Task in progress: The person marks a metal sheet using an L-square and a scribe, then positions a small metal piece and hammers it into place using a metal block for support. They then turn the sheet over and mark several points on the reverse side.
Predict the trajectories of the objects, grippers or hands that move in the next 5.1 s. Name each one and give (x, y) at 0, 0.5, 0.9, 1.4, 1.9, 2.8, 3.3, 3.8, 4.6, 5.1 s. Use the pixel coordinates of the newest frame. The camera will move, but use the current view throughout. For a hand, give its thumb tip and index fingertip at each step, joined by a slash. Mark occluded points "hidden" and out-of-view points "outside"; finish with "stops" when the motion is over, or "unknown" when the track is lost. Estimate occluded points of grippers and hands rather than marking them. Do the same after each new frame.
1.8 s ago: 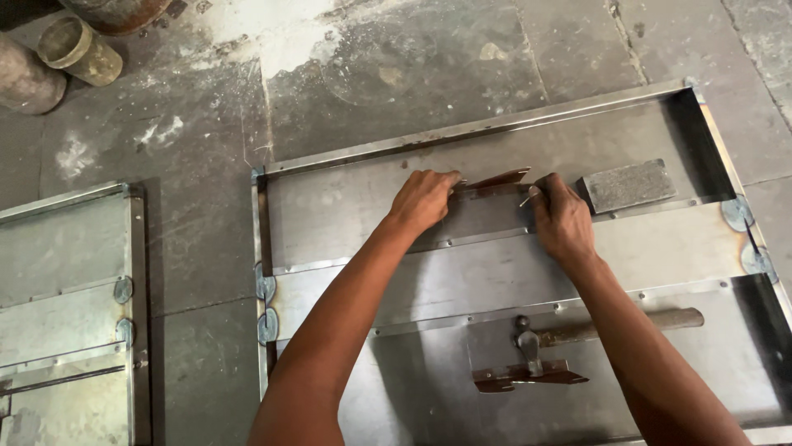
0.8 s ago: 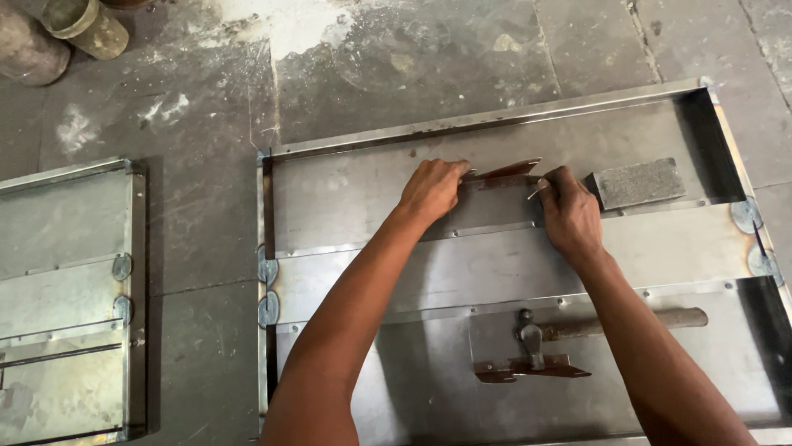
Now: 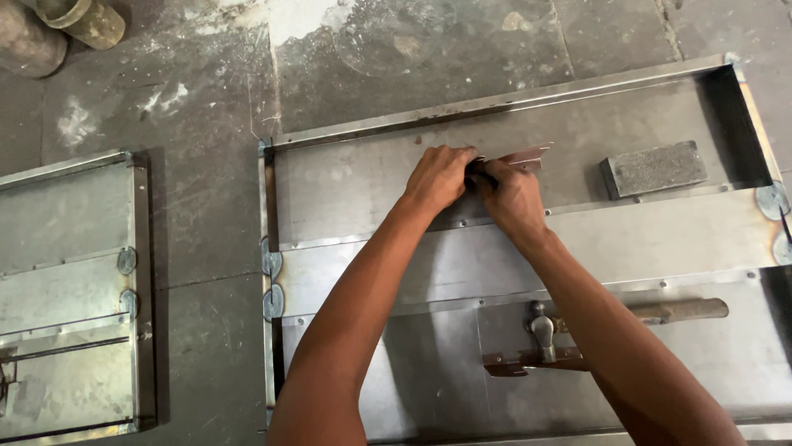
grey rectangular metal block: (653, 170) (653, 170) (653, 170) (653, 170) (653, 170) (639, 172) (696, 288) outside outside outside
rusty bent metal plate: (514, 161) (513, 162) (513, 163) (512, 163) (536, 252) outside outside stops
rusty notched metal plate: (535, 362) (535, 362) (535, 362) (535, 362) (535, 362) (535, 362) (535, 362) (535, 362) (529, 351) (432, 411)
thin metal scribe: (476, 171) (505, 173) (541, 170) (538, 173) outside hidden hidden hidden hidden outside
left hand: (457, 176)/(475, 157) (455, 177)/(473, 158) (453, 173)/(469, 161) (452, 171)/(473, 149) (457, 244)/(463, 239) outside/(428, 440) outside outside/(396, 427) (506, 344)/(507, 335) (323, 418)/(329, 413)
right hand: (480, 178)/(480, 169) (509, 177)/(502, 166) (544, 171)/(540, 158) (542, 172)/(540, 163) outside (597, 175)/(638, 138) (662, 321)/(688, 250) outside (613, 309)/(611, 294) unknown

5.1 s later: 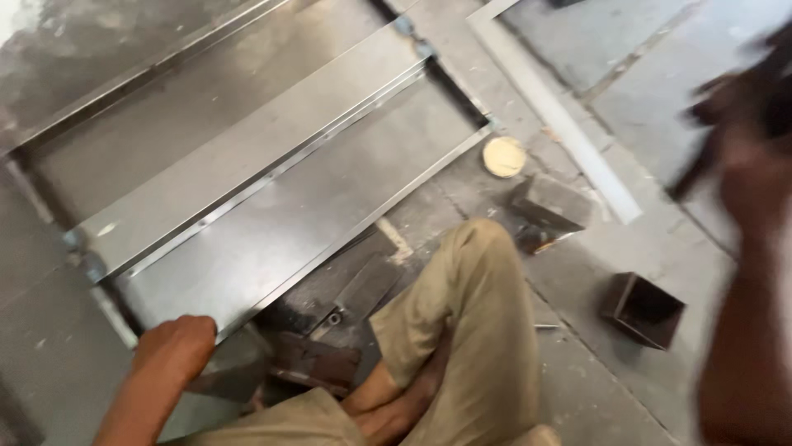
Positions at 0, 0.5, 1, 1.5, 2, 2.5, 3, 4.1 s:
steel tray panel with central rib: (254, 155) (269, 144) (253, 114) (231, 99) (276, 137) (242, 155) (277, 122) (277, 122)
ball-peen hammer with wooden handle: (736, 118) (502, 201) (475, 210) (475, 210) (475, 210) (475, 210) (475, 210) (380, 203)
grey rectangular metal block: (368, 287) (368, 287) (364, 289) (309, 222) hidden hidden hidden hidden
rusty notched metal plate: (268, 267) (216, 355) stops
left hand: (197, 337)/(205, 335) (304, 259)/(307, 288) (231, 251)/(245, 250) (182, 232)/(206, 231) (252, 274)/(248, 286) (256, 282)/(270, 288) (440, 263)/(420, 232) (286, 187)/(286, 189)
right hand: (698, 108)/(717, 80) (534, 229)/(535, 199) (399, 288)/(361, 265) (337, 235)/(318, 201) (411, 260)/(405, 243) (567, 296)/(557, 271) (456, 247)/(453, 221) (406, 228)/(413, 209)

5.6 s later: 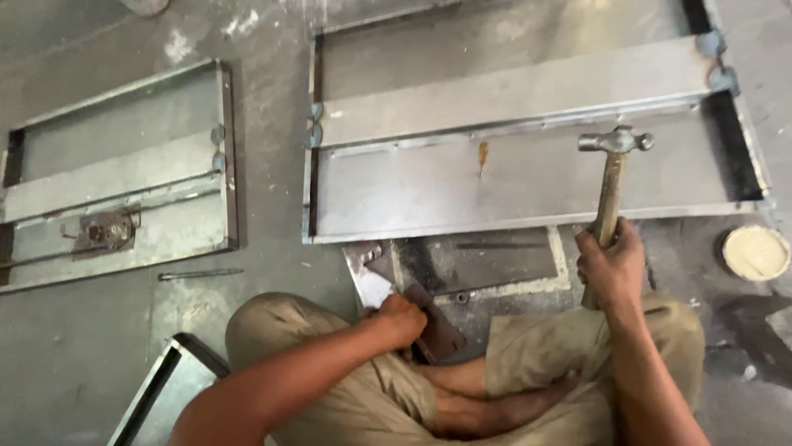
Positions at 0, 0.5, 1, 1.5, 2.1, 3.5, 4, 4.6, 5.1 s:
steel tray panel with central rib: (520, 105) (520, 105) (520, 105) (520, 105) (520, 105) (509, 110) (519, 83) (483, 111) (478, 117)
ball-peen hammer with wooden handle: (609, 198) (581, 203) (578, 198) (572, 198) (541, 158) (505, 342) (505, 342) (505, 342) (499, 323)
rusty bent metal plate: (433, 325) (444, 290) (429, 305) (435, 290) stops
yellow-handled punch: (483, 157) (483, 157) (483, 157) (483, 157) (491, 165) (476, 156) (417, 120) (394, 195) (481, 154)
left hand: (410, 328)/(409, 325) (411, 300)/(411, 294) (441, 358)/(435, 356) (483, 176)/(471, 151) (493, 173)/(489, 165) (494, 159)/(486, 161) (425, 126)/(422, 122) (402, 196)/(396, 187) (491, 161)/(486, 157)
right hand: (575, 230)/(588, 237) (561, 230)/(575, 236) (559, 226)/(574, 229) (556, 233)/(570, 236) (555, 192)/(574, 188) (653, 218)/(653, 219) (652, 175)/(647, 166) (567, 230)/(564, 231) (493, 338)/(515, 324)

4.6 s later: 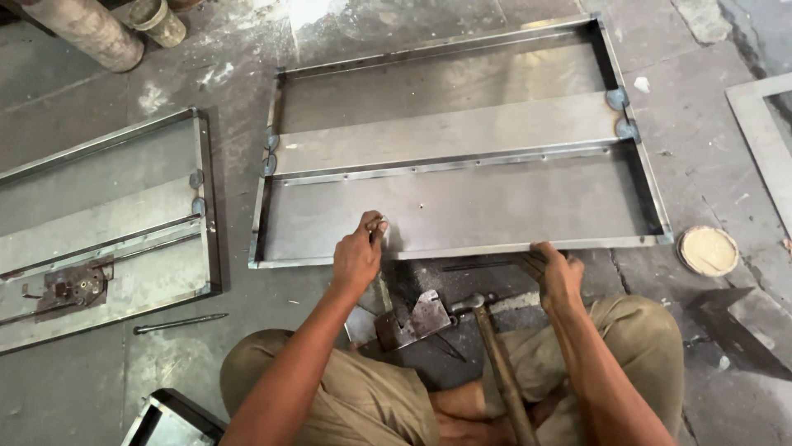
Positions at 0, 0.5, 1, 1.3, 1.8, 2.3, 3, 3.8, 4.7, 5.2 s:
steel tray panel with central rib: (452, 142) (448, 148) (448, 148) (448, 148) (448, 148) (448, 148) (448, 148) (448, 148) (458, 69) (465, 122)
ball-peen hammer with wooden handle: (497, 362) (489, 342) (581, 274) (718, 231) (721, 198) (670, 178) (543, 251) (465, 300) stops
yellow-handled punch: (376, 227) (455, 182) (472, 183) (478, 184) (482, 188) (484, 194) (478, 201) (415, 145) (377, 103) (409, 218)
left hand: (385, 226)/(378, 219) (465, 188)/(460, 185) (478, 196)/(472, 192) (480, 196)/(473, 187) (483, 197)/(477, 193) (485, 202)/(478, 197) (482, 199)/(475, 193) (428, 145)/(428, 147) (405, 105)/(369, 105) (417, 221)/(402, 215)
right hand: (541, 247)/(539, 248) (485, 358)/(505, 342) (589, 325)/(608, 315) (671, 233)/(697, 231) (712, 217)/(720, 206) (713, 180)/(679, 212) (565, 307)/(580, 291) (515, 319)/(521, 312) (484, 198)/(469, 178) (490, 234)/(497, 203)

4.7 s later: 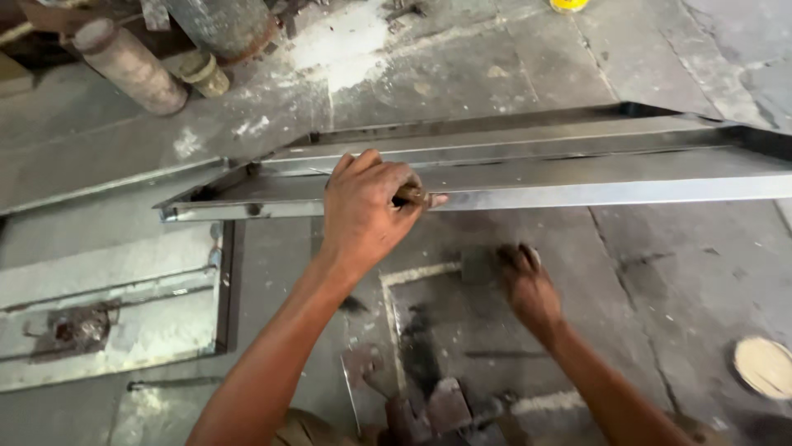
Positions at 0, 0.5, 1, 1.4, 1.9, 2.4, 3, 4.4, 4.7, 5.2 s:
steel tray panel with central rib: (495, 155) (497, 203) (495, 217) (491, 227) (490, 220) (483, 224) stops
ball-peen hammer with wooden handle: (497, 411) (497, 411) (497, 411) (497, 411) outside (598, 422) (584, 293) (507, 42) (467, 127) (503, 159)
rusty bent metal plate: (439, 409) (439, 409) (439, 409) (484, 362) (485, 368) stops
yellow-handled punch: (418, 197) (436, 304) (451, 343) (455, 346) (450, 343) (446, 319) (438, 139) (449, 148) stops
left hand: (448, 202)/(410, 197) (444, 309)/(429, 301) (444, 339)/(444, 330) (448, 351)/(447, 337) (432, 349)/(438, 335) (454, 316)/(438, 320) (452, 146)/(447, 145) (460, 159)/(455, 160) stops
right hand: (510, 277)/(495, 254) (518, 321)/(525, 286) (466, 415)/(445, 395) (473, 371)/(477, 351) outside/(524, 425) (559, 404)/(567, 389) (576, 341)/(595, 337) (553, 130)/(565, 125) (499, 158)/(510, 144) (525, 206)/(541, 198)

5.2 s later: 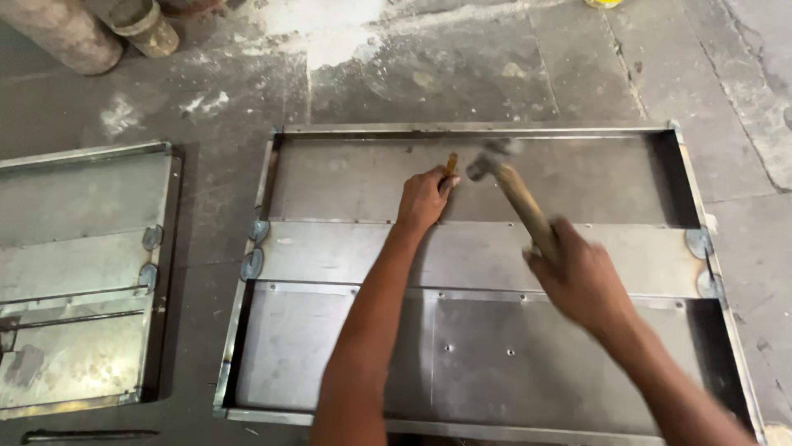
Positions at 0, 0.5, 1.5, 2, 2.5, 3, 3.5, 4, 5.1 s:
steel tray panel with central rib: (476, 260) (476, 260) (476, 260) (476, 260) (476, 260) (476, 260) (476, 260) (483, 270) (407, 345)
ball-peen hammer with wooden handle: (526, 208) (609, 300) (714, 230) outside outside (564, 440) outside stops
yellow-handled punch: (449, 167) (442, 166) (497, 159) (506, 161) (506, 163) (508, 167) (508, 167) (483, 152) hidden
left hand: (458, 176)/(446, 178) (450, 169)/(438, 166) (500, 173)/(497, 155) (512, 170)/(505, 152) (511, 173)/(503, 150) (501, 221)/(493, 210) outside/(429, 407) (416, 431)/(421, 414) outside
right hand: (535, 252)/(554, 242) (590, 331)/(601, 340) (675, 291)/(696, 279) (712, 188)/(741, 161) (660, 199)/(682, 192) outside/(611, 442) (539, 228)/(562, 189) (495, 159)/(502, 160) outside

